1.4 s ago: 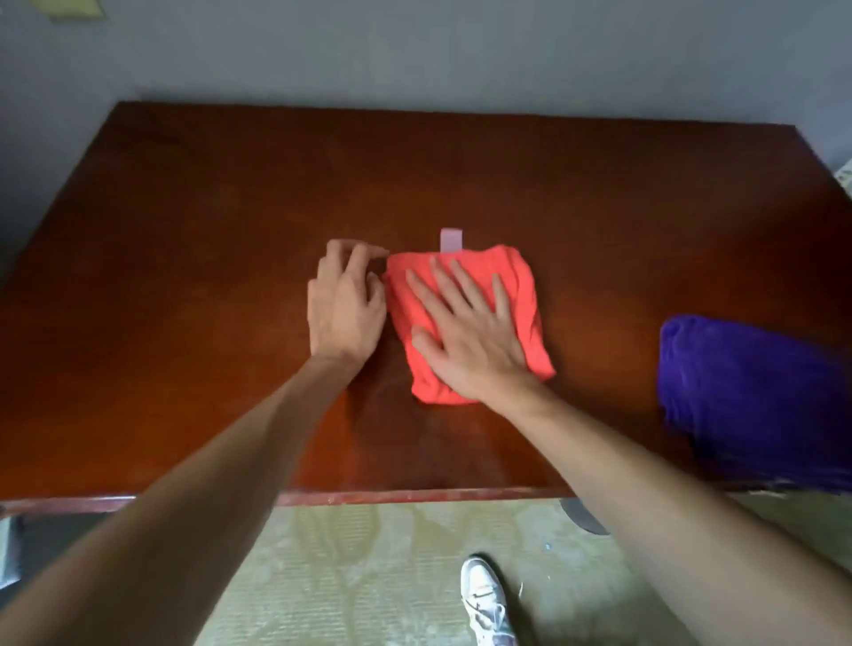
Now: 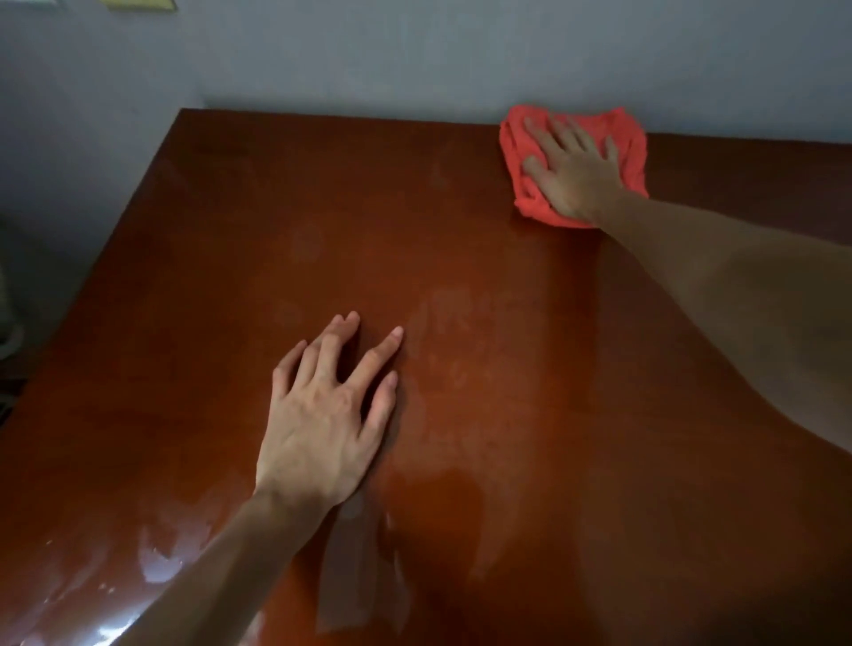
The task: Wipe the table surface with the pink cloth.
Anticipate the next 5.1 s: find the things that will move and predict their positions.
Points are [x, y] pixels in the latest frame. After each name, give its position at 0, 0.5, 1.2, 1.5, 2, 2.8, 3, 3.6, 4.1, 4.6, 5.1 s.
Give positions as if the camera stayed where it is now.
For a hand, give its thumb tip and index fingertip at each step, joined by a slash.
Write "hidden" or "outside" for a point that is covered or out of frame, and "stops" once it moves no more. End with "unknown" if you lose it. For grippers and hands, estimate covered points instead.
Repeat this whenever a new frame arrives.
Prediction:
pink cloth: [574, 165] [517, 424] [478, 280] [483, 160] [479, 240] [403, 370] [424, 246] [419, 173] [293, 553] [304, 329] [356, 149]
left hand: [387, 378]/[391, 333] [371, 375]/[381, 334] [349, 367]/[343, 329] [351, 376]/[344, 337] [342, 369]/[344, 336] [208, 361]/[225, 313] [207, 361]/[226, 313] [206, 361]/[226, 313] [184, 365]/[204, 330] [140, 342]/[162, 306] [139, 341]/[162, 300]
right hand: [529, 162]/[530, 125] [452, 433]/[445, 349] [419, 274]/[423, 225] [431, 159]/[438, 122] [431, 236]/[422, 195] [341, 360]/[353, 291] [370, 237]/[380, 192] [371, 164]/[378, 125] [214, 553]/[231, 443] [227, 331]/[254, 268] [305, 154]/[316, 110]

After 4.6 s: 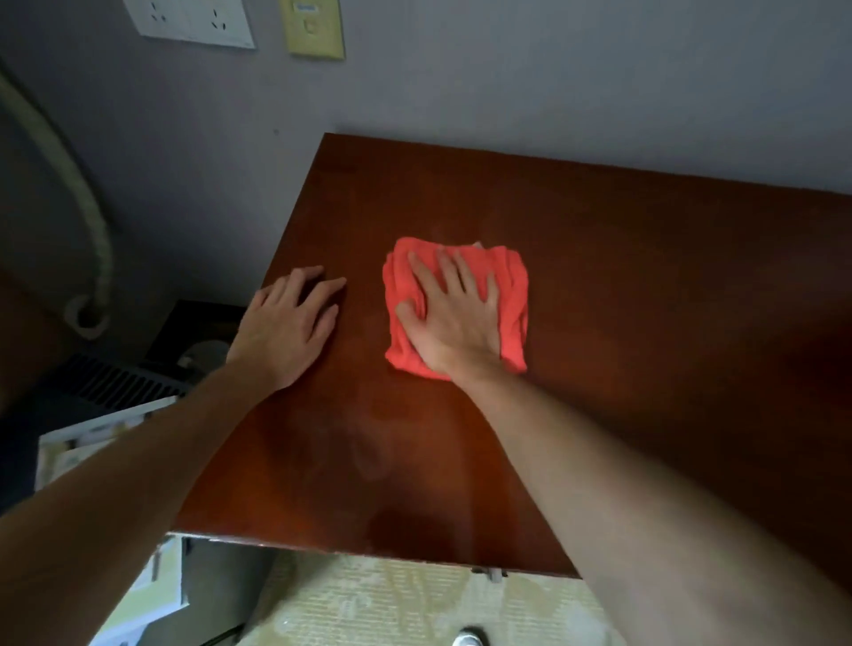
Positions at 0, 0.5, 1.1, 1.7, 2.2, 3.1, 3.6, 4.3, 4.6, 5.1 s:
pink cloth: [455, 308] [468, 175] [411, 356] [378, 358] [417, 175] [272, 467] [311, 309] [357, 153] [351, 193] [321, 350]
left hand: [333, 308]/[335, 284] [329, 308]/[337, 279] [273, 316]/[259, 295] [251, 356]/[241, 326] [246, 355]/[242, 322] [155, 361]/[217, 378] [196, 334]/[219, 343] [287, 247]/[280, 239] [232, 220]/[259, 235] [284, 302]/[265, 292]
right hand: [404, 303]/[413, 259] [428, 176]/[436, 143] [355, 356]/[364, 296] [320, 344]/[336, 289] [367, 183]/[384, 156] [198, 475]/[218, 395] [244, 302]/[271, 254] [319, 157]/[315, 127] [308, 185]/[304, 159] [305, 292]/[335, 240]

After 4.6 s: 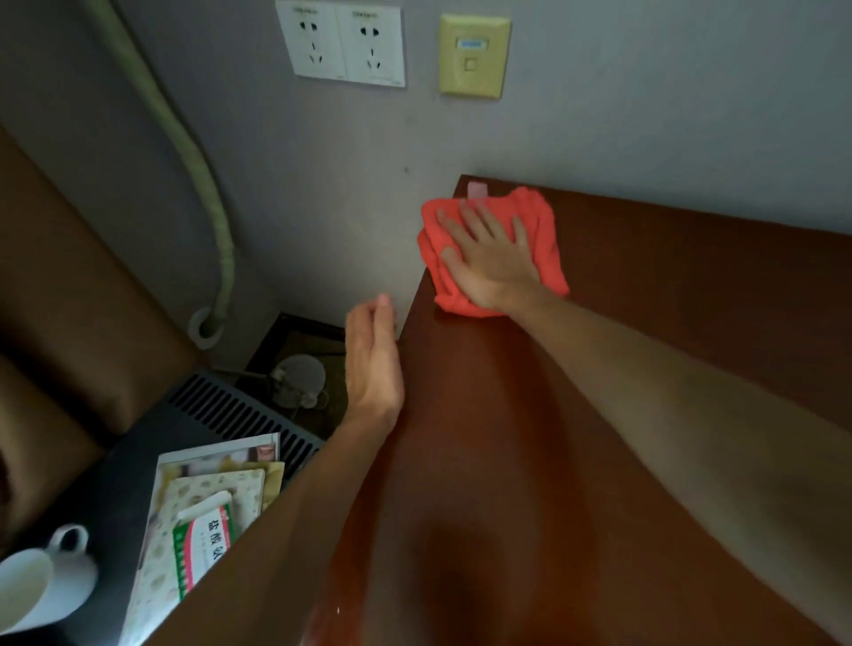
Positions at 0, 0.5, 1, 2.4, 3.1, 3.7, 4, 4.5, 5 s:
pink cloth: [491, 252] [459, 449] [472, 365] [405, 631] [498, 259] [524, 255] [616, 537] [644, 466] [626, 241]
left hand: [381, 293]/[399, 302] [423, 386]/[397, 364] [423, 314]/[432, 289] [371, 418]/[385, 413] [416, 367]/[406, 343] [435, 370]/[418, 346] [434, 408]/[433, 386] [499, 415]/[505, 378] [503, 424]/[508, 382]
right hand: [448, 243]/[444, 212] [454, 384]/[486, 320] [482, 340]/[521, 313] [299, 600]/[372, 501] [444, 240]/[469, 202] [464, 241]/[488, 202] [526, 512]/[557, 429] [574, 428]/[600, 367] [574, 221]/[596, 188]

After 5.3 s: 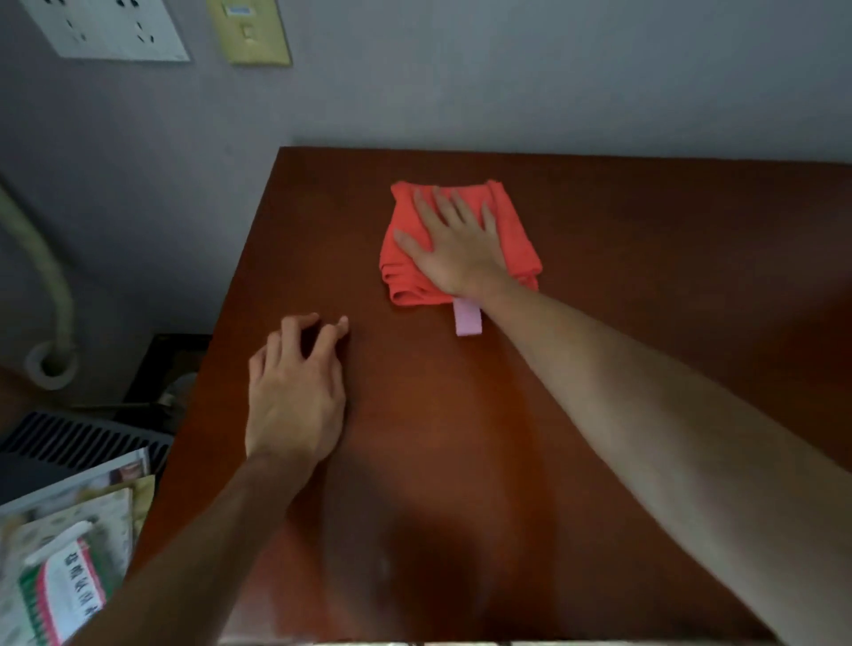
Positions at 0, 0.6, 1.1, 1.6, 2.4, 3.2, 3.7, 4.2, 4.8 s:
pink cloth: [459, 244] [613, 477] [546, 195] [584, 246] [789, 446] [678, 189] [785, 306] outside [786, 183]
left hand: [329, 357]/[334, 325] [456, 334]/[450, 316] [458, 316]/[451, 293] [466, 319]/[458, 300] [648, 444]/[608, 392] [630, 444]/[607, 389] [658, 442]/[622, 388] [793, 427]/[750, 395] [818, 390]/[753, 359]
right hand: [400, 236]/[421, 194] [532, 461]/[549, 386] [497, 183]/[514, 151] [528, 228]/[543, 191] [721, 418]/[728, 357] [636, 180]/[645, 154] [748, 301]/[730, 254] [818, 392]/[798, 333] [750, 176]/[736, 148]

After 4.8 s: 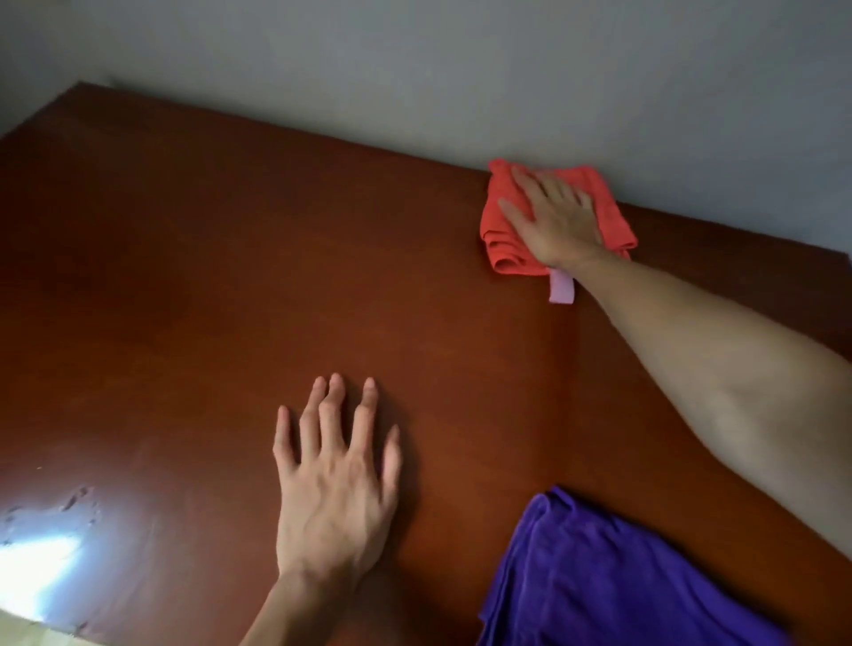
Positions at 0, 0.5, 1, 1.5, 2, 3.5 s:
pink cloth: [555, 220] [652, 407] [670, 330] [701, 264] outside outside
left hand: [387, 436]/[361, 389] [391, 437]/[364, 393] [392, 432]/[374, 388] [394, 437]/[380, 388] [467, 433]/[446, 408] [691, 429]/[659, 383]
right hand: [503, 202]/[518, 171] [593, 387]/[608, 333] [615, 306]/[624, 267] [655, 248]/[660, 212] [795, 528]/[817, 462] outside

